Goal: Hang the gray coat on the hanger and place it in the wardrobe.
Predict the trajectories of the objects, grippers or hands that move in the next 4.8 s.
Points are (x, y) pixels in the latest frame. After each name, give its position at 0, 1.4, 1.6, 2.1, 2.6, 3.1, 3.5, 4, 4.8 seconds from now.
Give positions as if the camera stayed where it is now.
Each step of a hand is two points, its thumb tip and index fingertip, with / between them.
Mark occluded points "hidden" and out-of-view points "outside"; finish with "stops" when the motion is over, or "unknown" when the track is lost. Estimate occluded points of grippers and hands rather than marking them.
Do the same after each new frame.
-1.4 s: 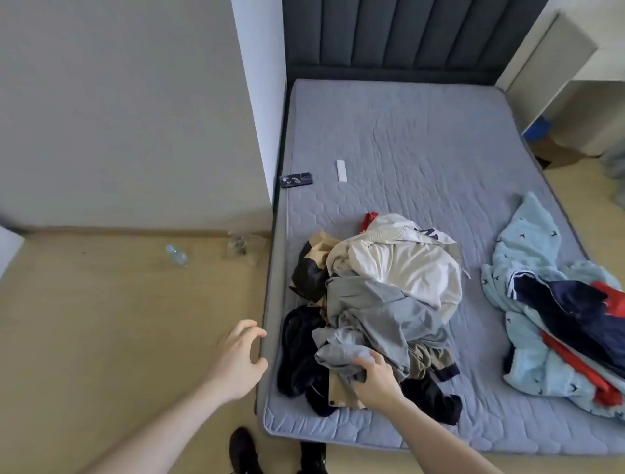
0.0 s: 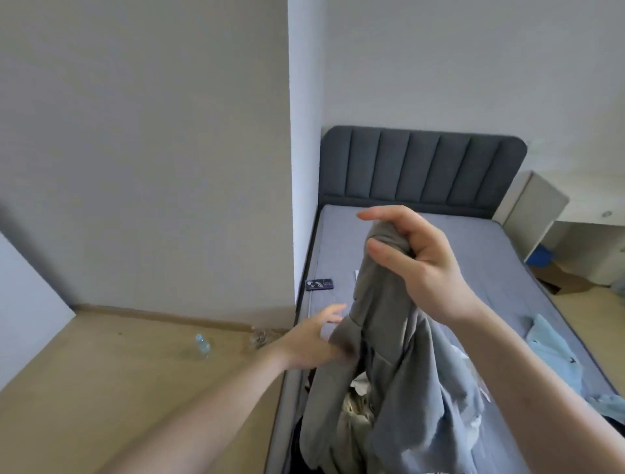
gray coat: (395, 376) outside outside outside outside outside outside outside outside
left hand: (356, 353)/(354, 314) outside outside outside outside outside outside outside outside
right hand: (368, 246)/(358, 219) outside outside outside outside outside outside outside outside

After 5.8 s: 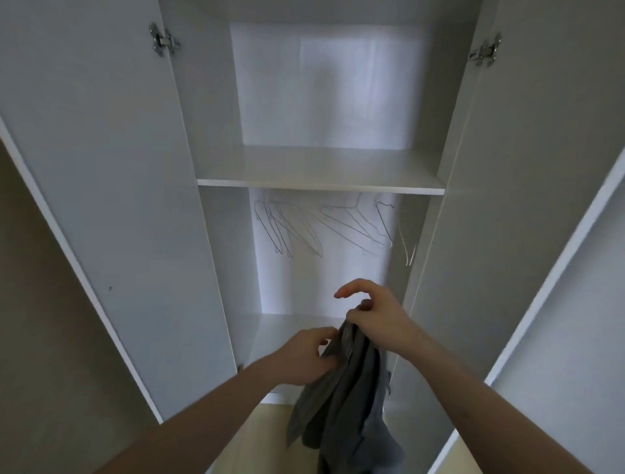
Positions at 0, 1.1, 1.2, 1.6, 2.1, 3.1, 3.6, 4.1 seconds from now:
gray coat: (350, 401) (259, 296) (263, 291) (253, 282) (241, 290) (222, 338) (246, 371) (308, 430)
white wire hanger: hidden (266, 224) (266, 224) (266, 224) (263, 224) (251, 262) (289, 247) (290, 250)
left hand: (342, 353)/(347, 343) (247, 263)/(244, 271) (239, 258)/(239, 267) (236, 249)/(237, 254) (228, 254)/(231, 258) (236, 254)/(238, 268) (247, 278)/(245, 287) (304, 319)/(308, 321)
right hand: (351, 314)/(336, 296) (254, 247)/(260, 254) (255, 247)/(259, 248) (269, 237)/(282, 229) (264, 225)/(263, 231) (260, 311)/(270, 316) (307, 297)/(322, 308) (331, 304)/(354, 313)

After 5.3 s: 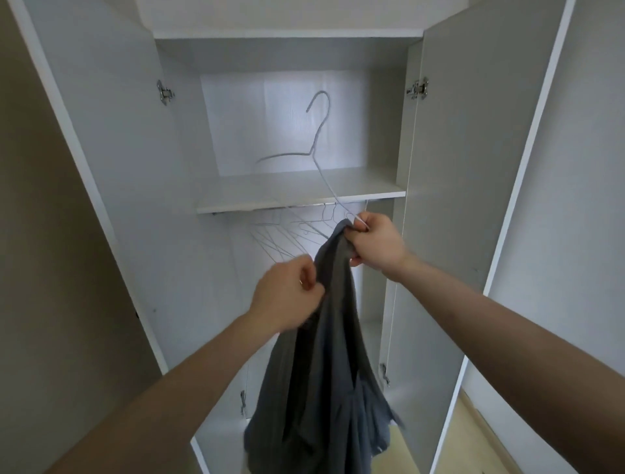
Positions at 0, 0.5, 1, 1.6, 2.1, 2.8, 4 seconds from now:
gray coat: (322, 371) (335, 374) (322, 375) (260, 385) (221, 374) (238, 355) (261, 333)
white wire hanger: (314, 181) (363, 189) (402, 215) (345, 260) (330, 285) (314, 281) (332, 263)
left hand: (317, 283)/(311, 283) (316, 371)/(315, 375) (259, 353)/(244, 358) (255, 267)/(251, 275) (231, 265)/(233, 276) (232, 224)/(241, 224) (273, 249)/(270, 263)
right hand: (353, 234)/(357, 237) (366, 238)/(367, 234) (410, 261)/(411, 262) (392, 270)/(408, 294) (397, 294)/(401, 322) (379, 297)/(386, 325) (386, 298)/(392, 333)

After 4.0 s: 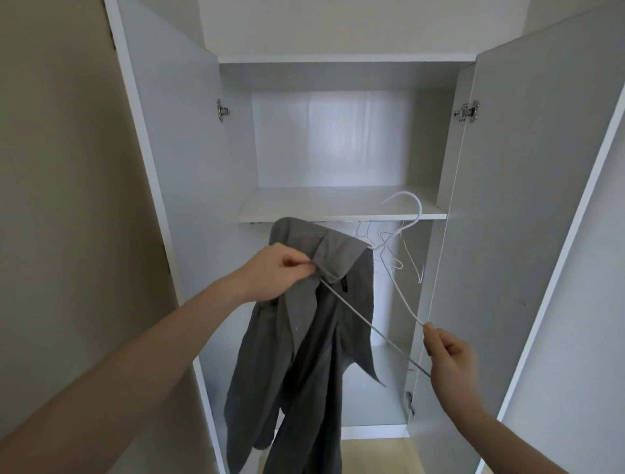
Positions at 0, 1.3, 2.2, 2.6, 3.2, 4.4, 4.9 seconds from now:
gray coat: (298, 347) (318, 338) (352, 345) (367, 347) (330, 351) (329, 318) (310, 311)
white wire hanger: (371, 283) (406, 253) (347, 262) (368, 272) (348, 285) (312, 267) (294, 260)
left hand: (315, 265)/(310, 278) (326, 210)/(307, 221) (293, 244)/(286, 263) (318, 255)/(306, 271) (304, 261)/(300, 277) (319, 282)/(316, 286) (290, 274)/(293, 279)
right hand: (426, 326)/(431, 364) (345, 329)/(354, 309) (382, 267)/(377, 265) (323, 307)/(328, 313) (397, 303)/(404, 321) (321, 296)/(318, 296) (336, 281)/(333, 278)

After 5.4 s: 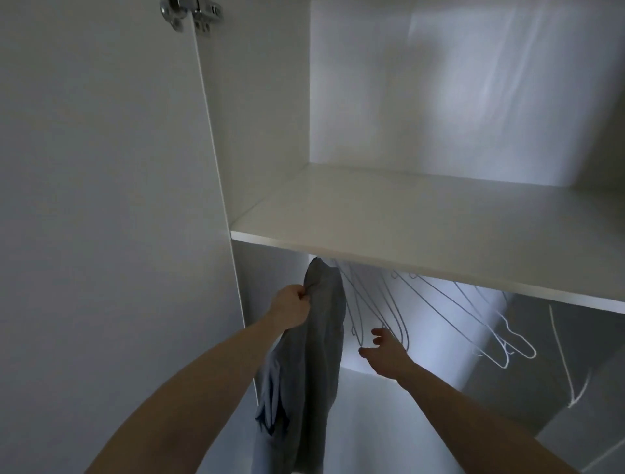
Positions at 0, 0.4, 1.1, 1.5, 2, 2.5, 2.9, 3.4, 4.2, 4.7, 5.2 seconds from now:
gray coat: (305, 371) (310, 332) (309, 341) (307, 335) (302, 336) (320, 349) stops
white wire hanger: (352, 303) (352, 303) (337, 296) (341, 297) (342, 296) (337, 302) (326, 285) (321, 287) (336, 314) (333, 367) outside
white wire hanger: hidden hidden hidden hidden hidden (360, 299) (362, 309) (379, 303) (380, 324) (388, 327) (387, 325)
left hand: (305, 294)/(306, 301) (311, 267)/(312, 272) (314, 268)/(316, 274) (315, 274)/(314, 279) (303, 286)/(302, 281) (338, 293)/(341, 291) (327, 287)/(331, 289) (322, 280)/(326, 286) (339, 302)/(344, 303) (331, 367)/(337, 376) outside
right hand: (360, 351)/(371, 331) (353, 322)/(369, 307) (324, 301)/(329, 303) (337, 308)/(331, 312) (340, 296)/(329, 306) (330, 317)/(333, 320) (375, 319)/(369, 334) (400, 305)/(384, 322) (410, 344)/(409, 362) (413, 368)/(410, 383) outside

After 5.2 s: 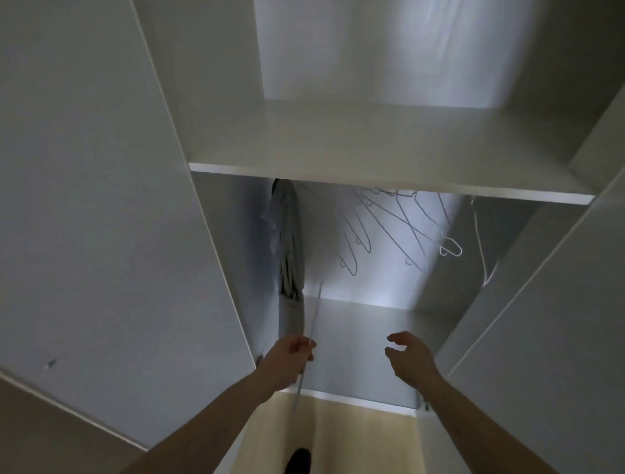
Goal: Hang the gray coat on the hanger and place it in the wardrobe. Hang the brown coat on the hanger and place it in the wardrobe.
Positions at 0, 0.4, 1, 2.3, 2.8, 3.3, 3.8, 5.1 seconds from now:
white wire hanger: (309, 347) (359, 424) outside hidden hidden hidden hidden hidden
left hand: (309, 346)/(313, 349) (359, 426)/(359, 434) outside unknown
right hand: (387, 352)/(386, 342) outside outside unknown

